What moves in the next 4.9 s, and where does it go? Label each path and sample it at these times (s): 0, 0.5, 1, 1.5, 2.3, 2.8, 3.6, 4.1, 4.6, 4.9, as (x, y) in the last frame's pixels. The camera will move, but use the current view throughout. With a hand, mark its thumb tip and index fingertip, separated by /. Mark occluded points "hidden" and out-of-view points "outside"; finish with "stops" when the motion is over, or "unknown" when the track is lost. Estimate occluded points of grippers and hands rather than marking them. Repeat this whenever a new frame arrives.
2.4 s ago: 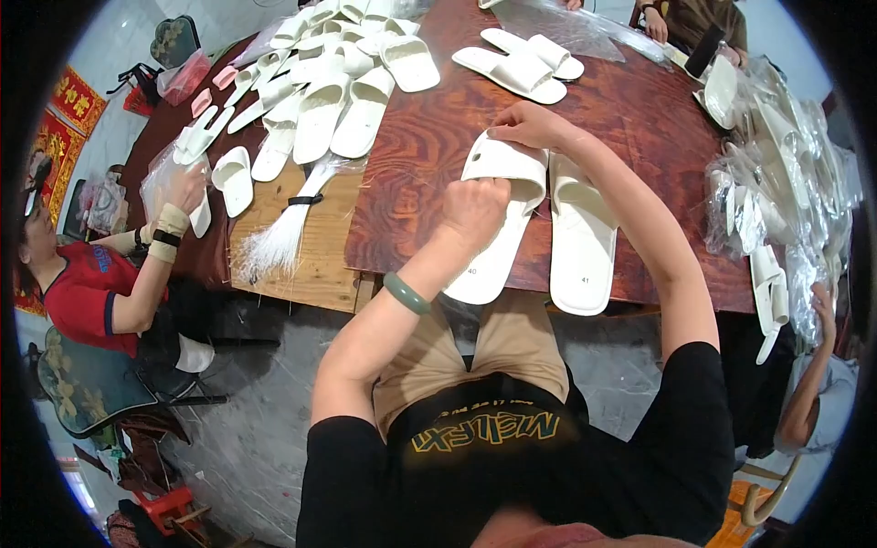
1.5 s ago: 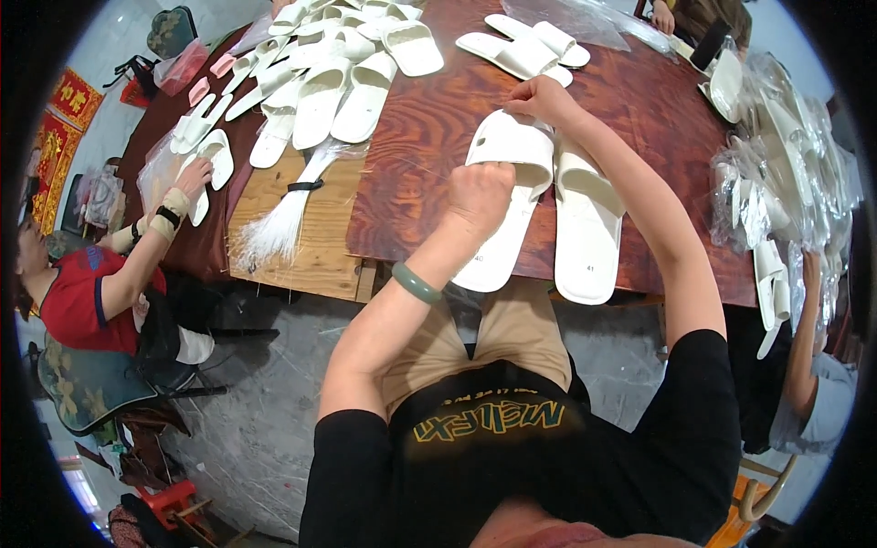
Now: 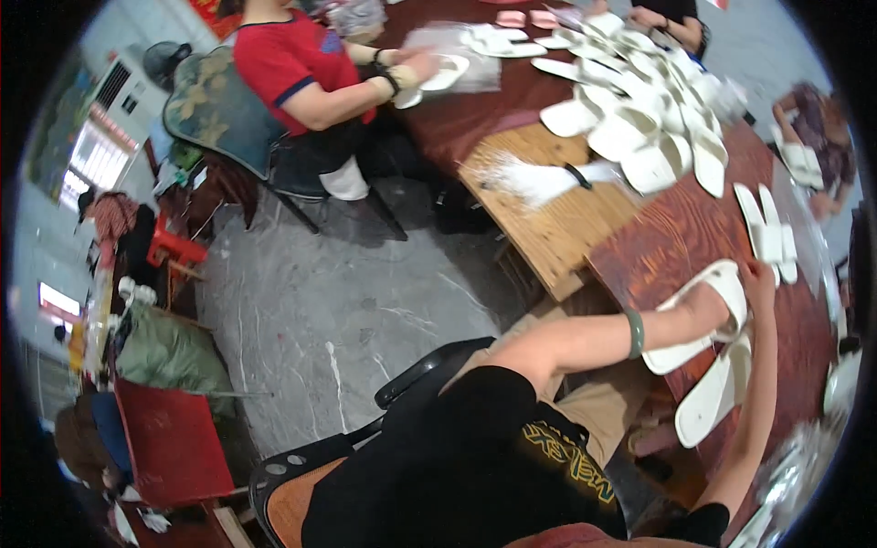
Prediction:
white slide slipper: (696, 318) (693, 311) (691, 317) (691, 306) (660, 302) (681, 360) (680, 365) (682, 366) (686, 369) (676, 354)
white slide slipper: (715, 390) (715, 390) (715, 390) (715, 390) (722, 363) (742, 360) (733, 380) (733, 382) (733, 370) (730, 354)
left hand: (713, 313)/(717, 302) (728, 301)/(726, 291) (744, 294)/(745, 298) (718, 263)/(720, 271) (744, 290)/(741, 291) (750, 311)/(752, 310) (742, 321)/(744, 320) (745, 318)/(746, 317) (744, 310)/(748, 312) (736, 296)/(739, 297)
right hand: (742, 259)/(747, 270) (760, 276)/(759, 275) (726, 309)/(728, 291) (725, 349)/(725, 338) (732, 346)/(726, 359) (747, 364)/(747, 357) (740, 389)/(740, 372) (752, 422)/(758, 412) (736, 357)/(742, 353) (737, 332)/(741, 317)

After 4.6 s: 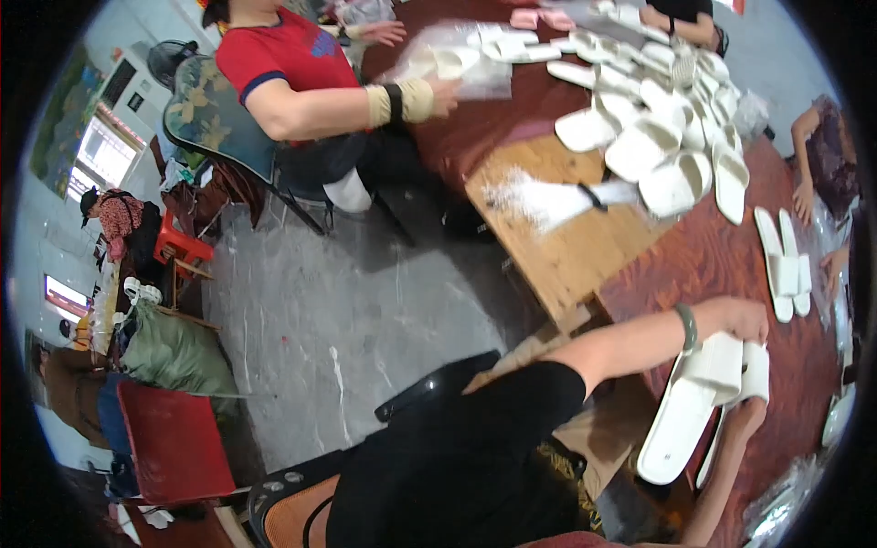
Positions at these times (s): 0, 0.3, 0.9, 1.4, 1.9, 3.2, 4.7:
white slide slipper: (689, 404) (685, 387) (688, 395) (692, 396) (698, 389) (708, 388) (708, 388)
white slide slipper: (737, 404) (736, 391) (732, 391) (736, 394) (739, 384) (732, 419) (732, 419)
thin white plastic tie: hidden hidden hidden (752, 294) (755, 290) (778, 311) (771, 315)
left hand: (755, 349)/(759, 349) (749, 334)/(751, 335) (754, 332)/(753, 335) (764, 292)/(766, 295) (760, 275)/(763, 280) (775, 310)/(771, 312) (778, 321)/(774, 325)
right hand: (741, 392)/(747, 389) (745, 370)/(752, 354) (736, 372)/(738, 372) (775, 348)/(778, 343) (766, 314)/(762, 316) (787, 331)/(787, 321) (776, 336)/(779, 324)

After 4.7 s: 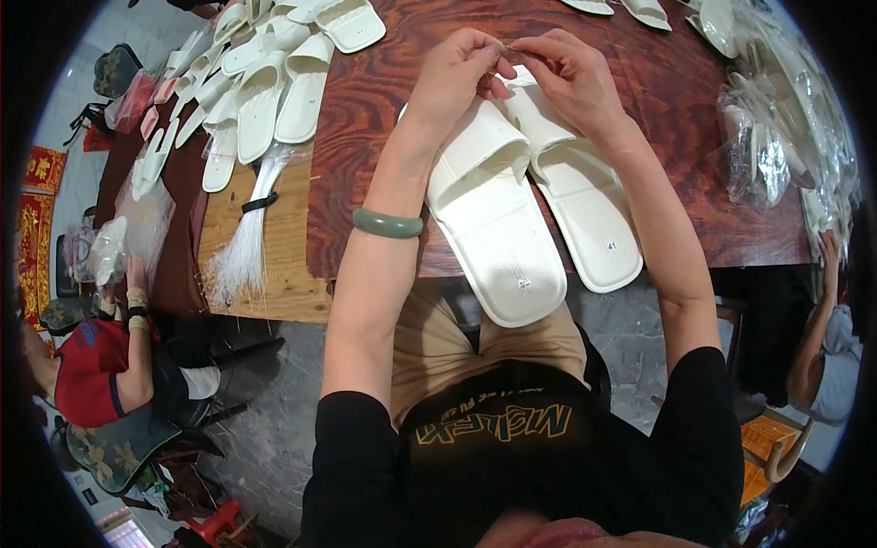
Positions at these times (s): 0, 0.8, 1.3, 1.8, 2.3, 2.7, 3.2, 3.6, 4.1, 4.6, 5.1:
white slide slipper: (493, 212) (493, 212) (493, 212) (493, 212) (493, 212) (493, 212) (455, 186) (329, 133) (225, 176) stops
white slide slipper: (578, 185) (578, 185) (578, 185) (578, 185) (578, 185) (578, 185) (544, 174) (394, 107) (240, 108) stops
thin white plastic tie: (506, 49) (511, 50) (514, 52) (516, 53) (483, 71) (457, 86) hidden hidden hidden hidden hidden
left hand: (506, 47)/(511, 54) (505, 48)/(514, 54) (508, 50)/(516, 56) (514, 54)/(520, 59) (448, 12)/(453, 13) (237, 129)/(213, 69) (478, 163)/(514, 142) (305, 101)/(328, 77) (202, 89)/(199, 72) (468, 21)/(490, 35) (441, 39)/(442, 87)
right hand: (527, 58)/(517, 46) (530, 59)/(520, 47) (530, 60)/(520, 48) (531, 61)/(523, 49) (537, 51)/(532, 43) (533, 55)/(529, 55) (536, 58)/(531, 58) (532, 60)/(532, 65) (531, 61)/(528, 63) (476, 109)/(456, 59) (505, 83)/(497, 93)

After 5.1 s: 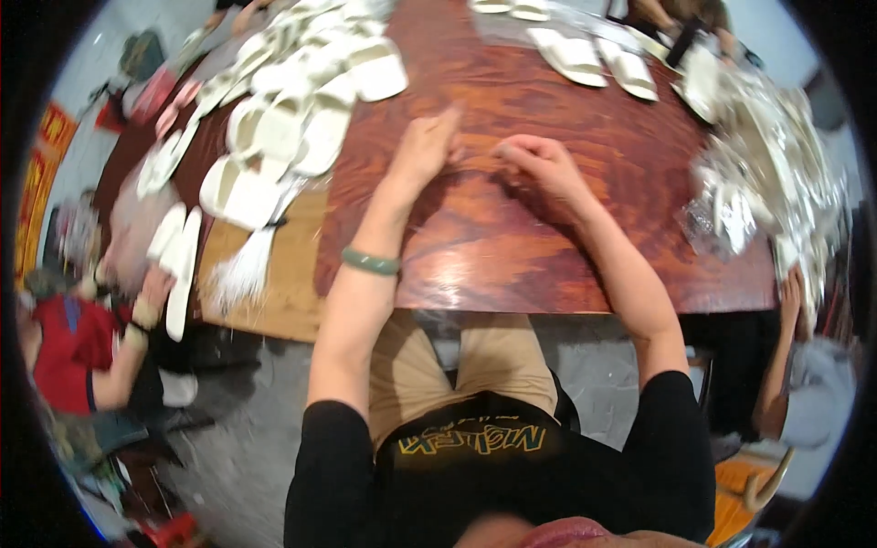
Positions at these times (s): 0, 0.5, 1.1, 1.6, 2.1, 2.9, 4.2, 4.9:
white slide slipper: (567, 56) (567, 56) (567, 56) (567, 56) (567, 56) (573, 67) (438, 193) (438, 193)
white slide slipper: (628, 68) (628, 68) (628, 68) (623, 68) (623, 61) (613, 65) (506, 252) (506, 252)
thin white plastic tie: hidden hidden hidden hidden hidden hidden (470, 137) (444, 185)
left hand: (457, 105)/(452, 147) (428, 93)/(429, 128) (469, 114)/(456, 147) (463, 117)/(450, 149) (470, 122)/(457, 155) (468, 118)/(450, 149) (431, 213)/(439, 205) (437, 230)/(443, 230)
right hand: (504, 149)/(497, 157) (515, 125)/(512, 130) (582, 75)/(603, 59) (590, 70)/(604, 71) (613, 76)/(619, 67) (600, 78)/(601, 69) (492, 154)/(486, 141) (476, 178)/(467, 168)

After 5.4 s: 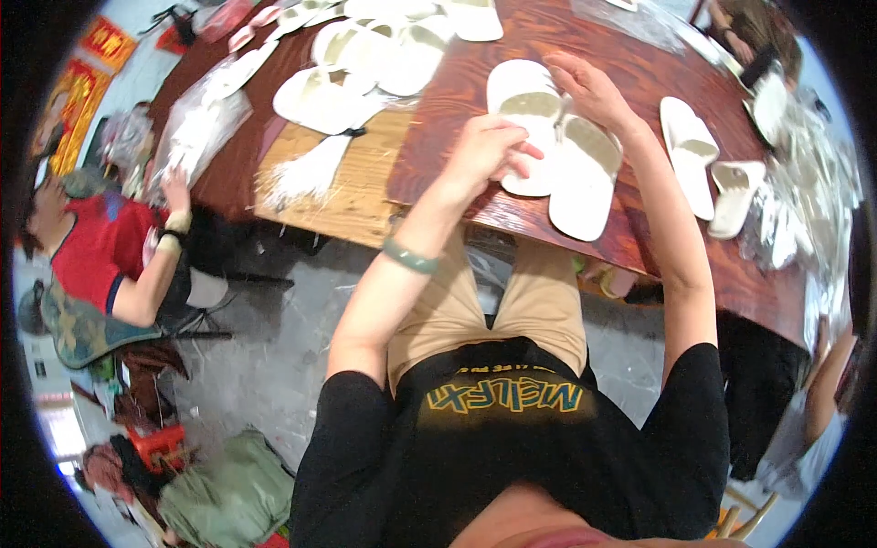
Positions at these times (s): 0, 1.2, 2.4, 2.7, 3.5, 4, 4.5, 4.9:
white slide slipper: (525, 123) (483, 147) (507, 135) (507, 145) stops
thin white plastic tie: hidden hidden hidden hidden (530, 208) (520, 185) (508, 161) (498, 142)
left hand: (524, 132)/(527, 137) (512, 134)/(511, 143) (545, 121)/(550, 126) (530, 101)/(546, 115) (536, 100)/(546, 107) (532, 92)/(541, 107) (517, 89)/(530, 107) (511, 84)/(504, 90)
right hand: (554, 72)/(548, 63) (560, 85)/(561, 85) (508, 187)/(465, 168) (518, 169)/(487, 155) (514, 168)/(481, 159) (511, 166)/(485, 148) (493, 165)/(470, 153) (529, 187)/(512, 166)

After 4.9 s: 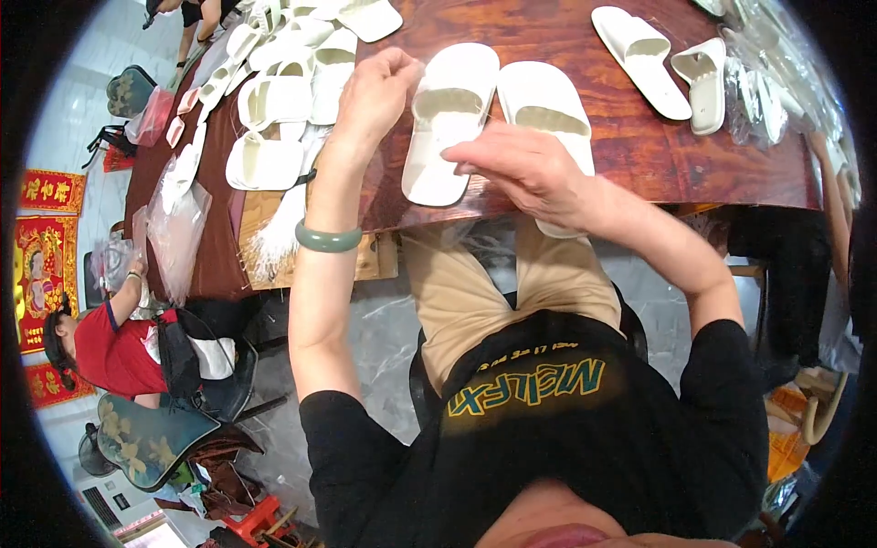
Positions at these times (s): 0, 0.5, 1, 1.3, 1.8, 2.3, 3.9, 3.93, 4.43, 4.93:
white slide slipper: (548, 144) (548, 144) (559, 141) (564, 120) (547, 114) (542, 119) stops
thin white plastic tie: (436, 130) (510, 176) (468, 154) (472, 113) (477, 45) (468, 45) stops
left hand: (426, 64)/(424, 73) (518, 64)/(511, 70) (513, 78)/(514, 84) (512, 84)/(515, 87) (462, 47)/(464, 50) (439, 41)/(443, 40) (447, 52)/(454, 50) stops
right hand: (483, 165)/(454, 152) (566, 170)/(568, 190) (549, 125)/(562, 134) (553, 110)/(567, 120) (507, 53)/(507, 47) (493, 47)/(494, 52) (488, 47)/(482, 36) stops

